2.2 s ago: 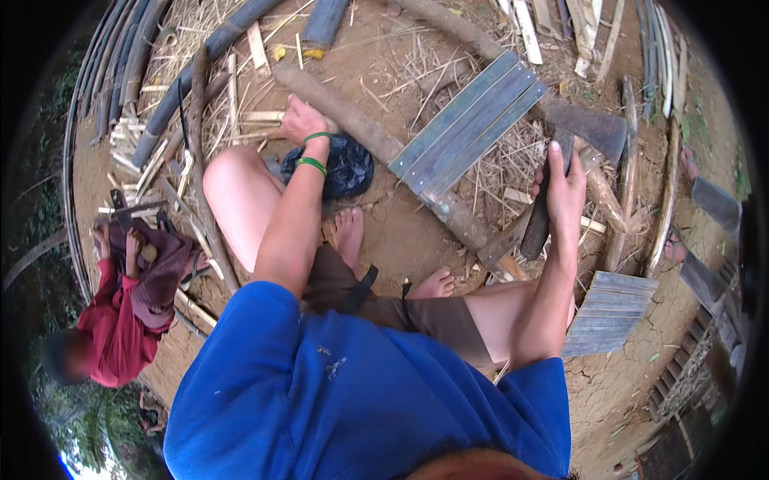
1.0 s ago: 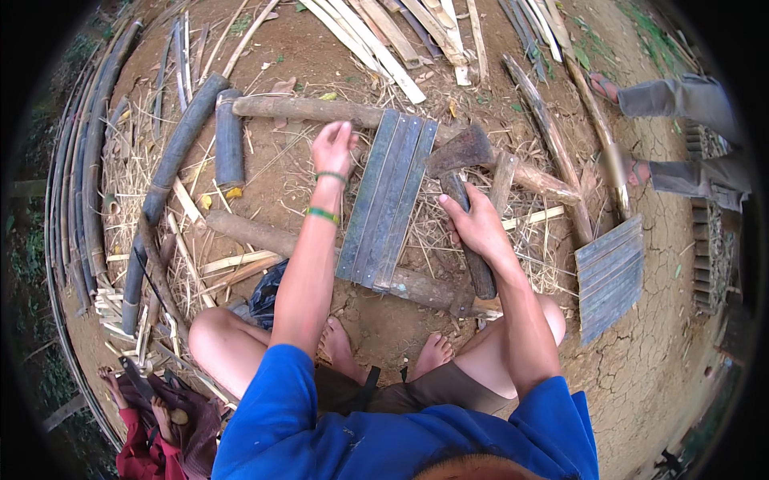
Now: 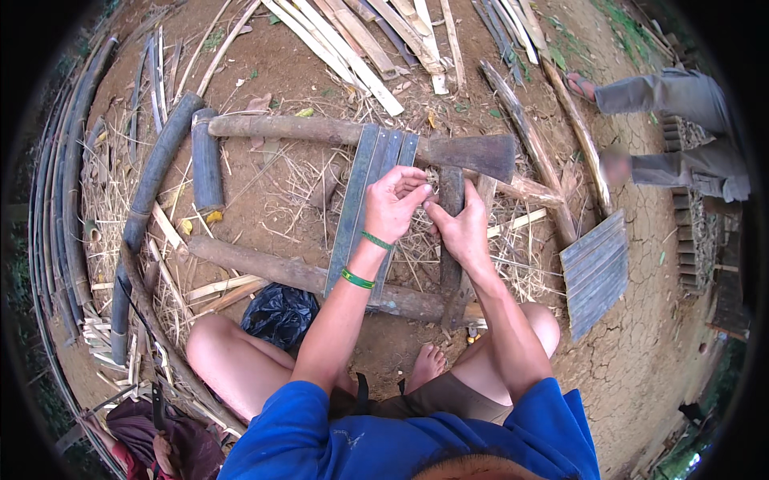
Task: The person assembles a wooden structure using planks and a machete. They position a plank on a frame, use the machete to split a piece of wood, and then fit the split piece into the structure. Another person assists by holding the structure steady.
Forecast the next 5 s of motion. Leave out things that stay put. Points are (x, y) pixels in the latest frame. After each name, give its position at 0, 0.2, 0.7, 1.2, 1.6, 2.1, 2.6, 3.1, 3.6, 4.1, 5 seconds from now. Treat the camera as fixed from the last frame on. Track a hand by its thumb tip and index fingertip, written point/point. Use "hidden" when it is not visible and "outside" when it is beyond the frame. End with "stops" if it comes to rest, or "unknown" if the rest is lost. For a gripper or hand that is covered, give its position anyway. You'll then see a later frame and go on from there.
axe with wooden handle: (454, 186) (460, 187) (457, 196) (460, 190) (428, 172) (384, 126) (379, 127) (395, 134) (386, 96) (392, 101) (385, 122)
left hand: (428, 186)/(423, 173) (427, 198)/(424, 187) (359, 130)/(354, 126) (367, 130)/(361, 125) (370, 131)/(368, 126) (372, 130)/(371, 125) (373, 133)/(372, 128) (372, 140)/(356, 124) (358, 185)/(352, 203) (356, 187)/(351, 205) (364, 189)/(358, 207)
right hand: (431, 203)/(441, 187) (434, 201)/(446, 187) (431, 215)/(442, 204) (434, 209)/(448, 199) (414, 192)/(433, 177) (389, 145)/(407, 134) (383, 142)/(399, 133) (398, 150)/(416, 142) (386, 114)/(404, 106) (388, 118)/(404, 110) (394, 143)/(409, 136)

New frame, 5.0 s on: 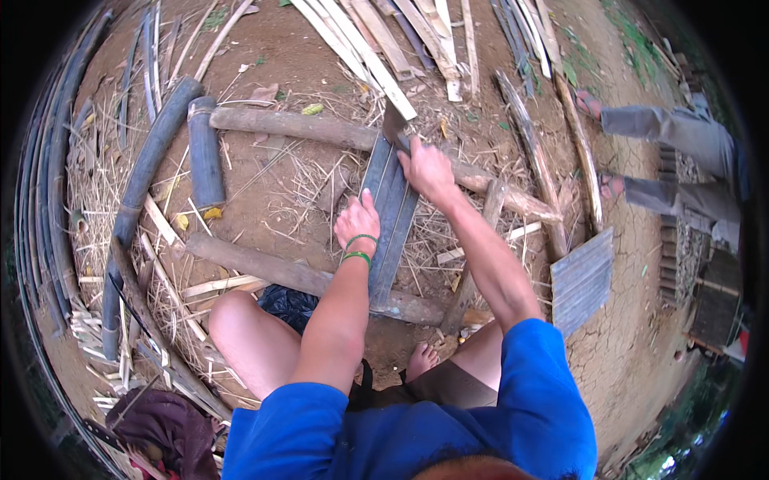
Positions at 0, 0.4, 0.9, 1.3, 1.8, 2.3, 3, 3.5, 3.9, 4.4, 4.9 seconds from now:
axe with wooden handle: (401, 138) (426, 148) (526, 325) (508, 356) (487, 385) stops
log frame with four bamboo slats and crossbar: (386, 218) (386, 218) (386, 218) (386, 218) (386, 218) (392, 215) (321, 118) (329, 70) (330, 136) (348, 132) (316, 104)
left hand: (368, 197)/(359, 212) (361, 192)/(354, 207) (356, 187)/(348, 198) (345, 187)/(342, 189) (228, 250)/(221, 264) (255, 233)/(253, 226) unknown
right hand: (403, 154)/(417, 146) (415, 152)/(426, 150) (516, 335)/(532, 325) (497, 382)/(510, 386) (460, 257)/(478, 244) (473, 256)/(481, 250) (428, 196)/(427, 191) (415, 173)/(412, 172) (430, 219)/(431, 217) (434, 204)/(433, 207) (448, 232)/(452, 228)

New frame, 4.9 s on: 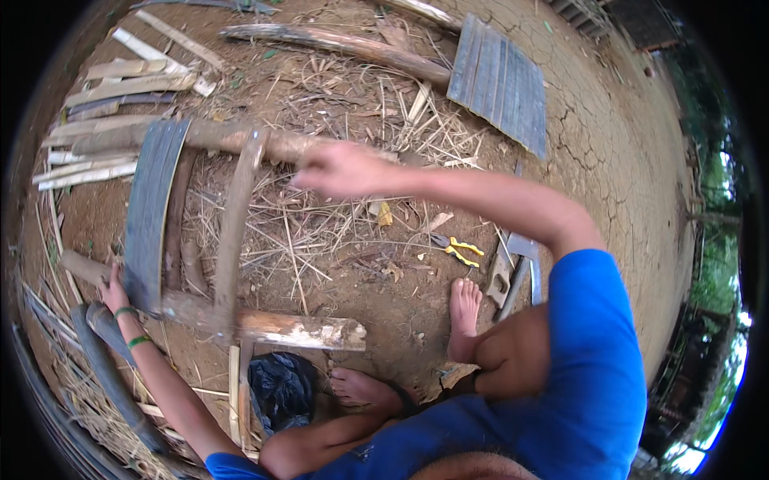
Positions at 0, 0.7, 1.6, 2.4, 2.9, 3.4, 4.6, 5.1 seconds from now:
wide bamboo slat panel on two poles: (499, 84) (496, 92) (609, 144) hidden hidden hidden hidden hidden
left hand: (114, 263)/(102, 276) (274, 121)/(246, 96) (500, 51)/(487, 52) outside/(549, 460) outside outside (435, 462)/(447, 423) outside/(447, 430)
right hand: (296, 185)/(307, 175) (546, 129)/(533, 140) (664, 250)/(676, 235) unknown

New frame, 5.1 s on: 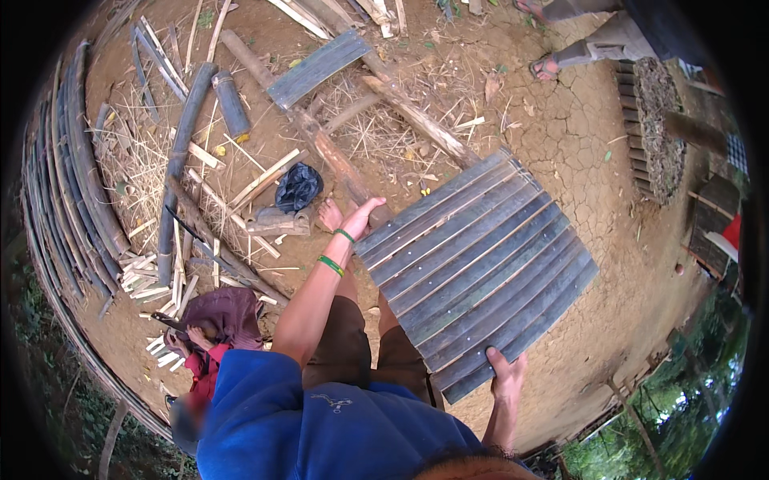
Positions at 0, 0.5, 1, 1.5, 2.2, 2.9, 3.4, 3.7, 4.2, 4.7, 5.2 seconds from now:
log frame with four bamboo slats and crossbar: (318, 67) (318, 67) (318, 67) (318, 67) (318, 67) (318, 67) (318, 67) (318, 67) (318, 67) (318, 67) (332, 94)
wide bamboo slat panel on two poles: (475, 270) (463, 268) (464, 272) (493, 285) (541, 264) (531, 277) (545, 200) (529, 192) (509, 185) stops
left hand: (382, 198)/(383, 201) (384, 205)/(380, 205) (387, 195)/(391, 199) (402, 213)/(405, 213) (411, 207)/(418, 206) (435, 220)/(427, 214) (497, 144)/(479, 143) (442, 170)/(435, 158) (289, 232)/(281, 230) (256, 145)/(251, 150) (268, 89)/(266, 99)
right hand: (492, 350)/(502, 332) (481, 351)/(493, 335) (486, 341)/(497, 329) (516, 367)/(522, 351) (546, 379)/(562, 358) (565, 358)/(569, 343) (568, 250)/(565, 248) (544, 229)/(542, 233) (529, 212)/(527, 209) (381, 105)/(393, 101) (337, 46)/(355, 28)

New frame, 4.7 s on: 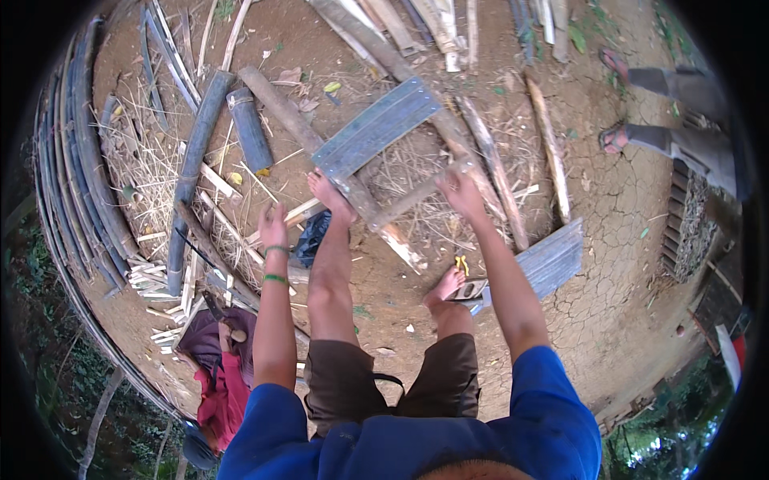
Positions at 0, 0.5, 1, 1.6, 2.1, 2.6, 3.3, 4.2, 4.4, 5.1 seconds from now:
log frame with four bamboo slats and crossbar: (375, 130) (382, 142) (367, 134) (319, 81) hidden hidden hidden (465, 52) (484, 79) hidden
left hand: (278, 203)/(273, 201) (298, 113)/(295, 122) (234, 138)/(240, 133) (166, 170)/(155, 153) unknown
right hand: (436, 181)/(450, 171) (390, 70)/(415, 50) (400, 42)/(418, 9) outside unknown

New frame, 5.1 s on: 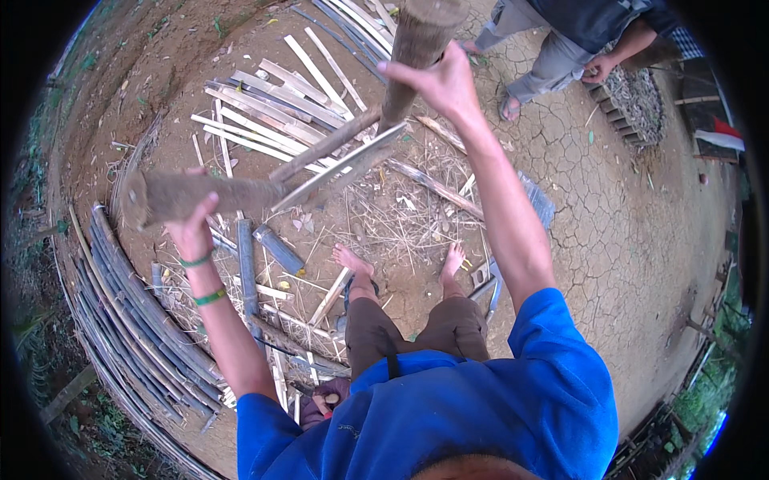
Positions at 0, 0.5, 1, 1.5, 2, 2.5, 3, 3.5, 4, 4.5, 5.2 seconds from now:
log frame with four bamboo slats and crossbar: (340, 166) (401, 124) (370, 143) (341, 126) (335, 127) (333, 133) (334, 132) (334, 130) (323, 130) stops
wide bamboo slat panel on two poles: (538, 204) (538, 204) (538, 204) (538, 204) (538, 204) (538, 204) (538, 204) (538, 204) (538, 204) (584, 183) (614, 203)
left hand: (214, 193)/(184, 169) (293, 108)/(272, 88) (253, 217)/(238, 213) (227, 169)/(209, 169) (213, 161)/(198, 167) (205, 160)/(191, 170) (204, 161)/(195, 170) (207, 162)/(193, 166) (208, 162)/(191, 169) (194, 166)/(190, 169) (192, 175)/(194, 170)
right hand: (383, 70)/(408, 44) (461, 35)/(475, 19) (289, 50)/(304, 18) (375, 221)/(377, 210) (441, 276)/(439, 273) (413, 281)/(414, 277) (427, 276)/(427, 273) (414, 224)/(414, 215) (387, 148)/(391, 134) (367, 126)/(385, 104) (390, 113)/(395, 101)

